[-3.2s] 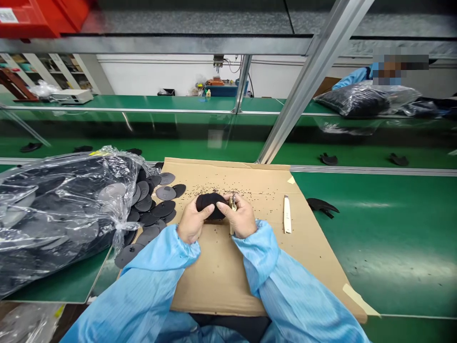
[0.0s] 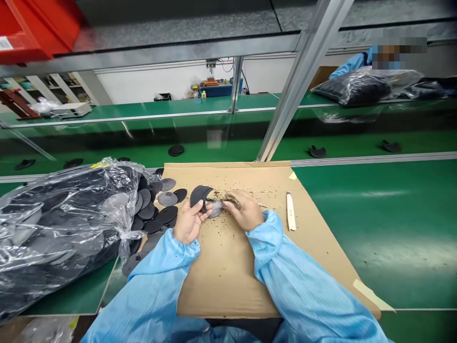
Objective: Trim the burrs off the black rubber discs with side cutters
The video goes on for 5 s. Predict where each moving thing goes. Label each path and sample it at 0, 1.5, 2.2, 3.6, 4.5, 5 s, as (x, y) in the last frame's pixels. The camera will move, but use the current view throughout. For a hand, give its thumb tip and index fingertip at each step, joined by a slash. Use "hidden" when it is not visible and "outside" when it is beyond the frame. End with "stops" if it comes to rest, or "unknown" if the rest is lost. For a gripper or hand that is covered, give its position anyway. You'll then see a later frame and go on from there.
black crescent rubber pieces with stems: (201, 195) (211, 208) (217, 214) (219, 216) (213, 209) (215, 210)
left hand: (205, 200)/(201, 199) (202, 202)/(203, 208) (216, 214)/(210, 216) (222, 219)/(218, 227) (218, 212)/(214, 225) (221, 215)/(220, 227)
right hand: (225, 202)/(225, 195) (223, 206)/(219, 204) (220, 212)/(219, 215) (229, 203)/(220, 210) (224, 206)/(223, 211) (225, 203)/(223, 209)

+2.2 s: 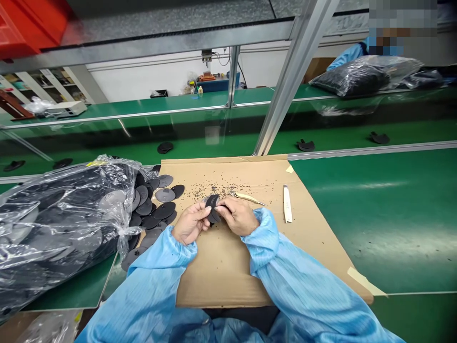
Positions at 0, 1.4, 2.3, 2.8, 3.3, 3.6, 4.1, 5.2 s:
left hand: (213, 208)/(207, 211) (218, 213)/(216, 221) (215, 206)/(212, 219) (218, 209)/(218, 221) (207, 202)/(199, 200) (209, 202)/(206, 200) stops
right hand: (217, 206)/(216, 209) (225, 197)/(218, 204) (221, 200)/(220, 205) (222, 197)/(220, 203) (225, 194)/(224, 201) (221, 202)/(221, 194) (220, 207)/(220, 193) (220, 208)/(218, 197)

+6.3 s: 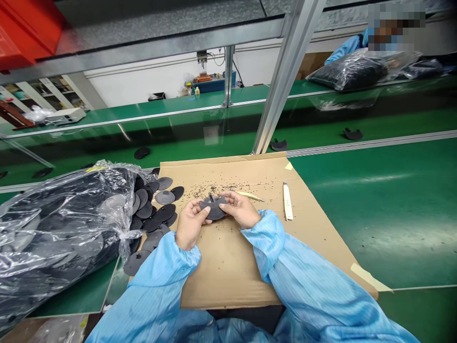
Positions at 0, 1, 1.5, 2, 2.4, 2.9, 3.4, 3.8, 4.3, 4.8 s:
black crescent rubber pieces with stems: (214, 208) (216, 209) (220, 213) (218, 206) (216, 198) (218, 204) (218, 199) (217, 206) (213, 212) (203, 217)
left hand: (211, 206)/(203, 202) (216, 210)/(209, 200) (206, 201)/(212, 204) (206, 203)/(208, 203) (214, 210)/(209, 207) (212, 208)/(210, 202) (210, 207)/(207, 200) (208, 206)/(209, 201) (211, 208)/(209, 205) (205, 201)/(205, 201)
right hand: (219, 206)/(219, 195) (219, 202)/(216, 193) (221, 200)/(217, 193) (221, 199)/(220, 191) (220, 204)/(217, 190) (219, 203)/(218, 201) (218, 203)/(215, 200) (218, 202)/(220, 210) (214, 204)/(217, 213) (216, 216)/(211, 212)

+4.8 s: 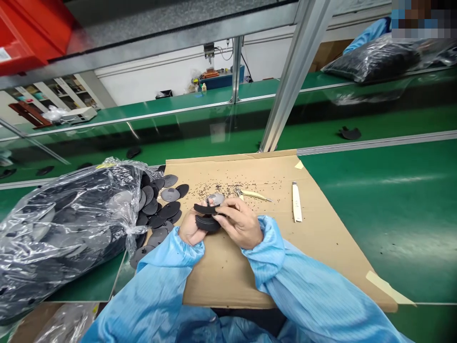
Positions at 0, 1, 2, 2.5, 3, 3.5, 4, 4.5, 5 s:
right hand: (219, 216)/(215, 211) (218, 220)/(209, 217) (219, 222)/(208, 218) (222, 223)/(211, 220) (221, 223)/(211, 218) (221, 220)/(213, 216) (220, 223)/(209, 220) (222, 225)/(212, 220) (225, 218)/(214, 218)

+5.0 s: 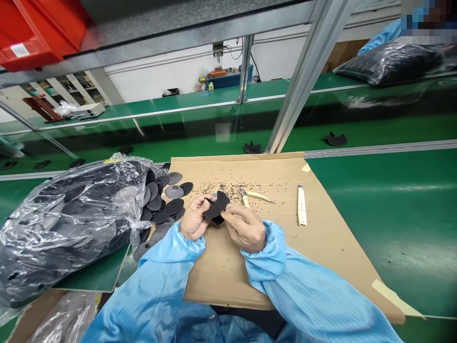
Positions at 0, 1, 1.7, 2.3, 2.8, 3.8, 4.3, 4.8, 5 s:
black crescent rubber pieces with stems: (216, 209) (225, 205) (221, 202) (220, 199) (219, 199) (222, 201) (220, 207) (218, 213) (218, 215)
left hand: (210, 200)/(210, 198) (219, 207)/(217, 200) (215, 204)/(216, 196) (218, 206)/(217, 196) (221, 207)/(219, 201) (219, 207)/(217, 202) (220, 203)/(218, 208) (220, 208)/(220, 215) (224, 215)/(222, 216)
right hand: (229, 218)/(218, 216) (229, 199)/(226, 195) (229, 201)/(225, 197) (229, 202)/(226, 196) (225, 206)/(224, 197) (225, 206)/(225, 201) (223, 211)/(216, 211) (221, 217)/(213, 218) (220, 218)/(213, 218)

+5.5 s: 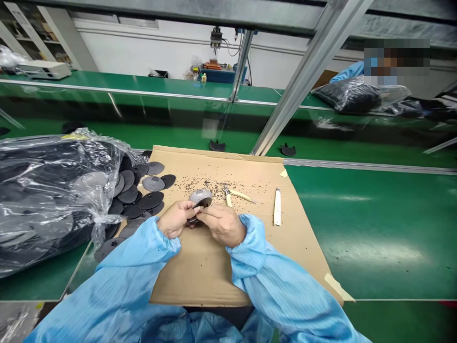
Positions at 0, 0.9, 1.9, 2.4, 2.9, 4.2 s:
left hand: (207, 210)/(198, 214) (199, 208)/(198, 210) (207, 213)/(209, 204) (207, 213)/(202, 214) (205, 207)/(205, 200) (205, 207)/(203, 196)
right hand: (203, 218)/(194, 220) (204, 205)/(204, 207) (211, 204)/(214, 194) (205, 211)/(213, 198) (215, 199)/(222, 202) (211, 206)/(215, 195)

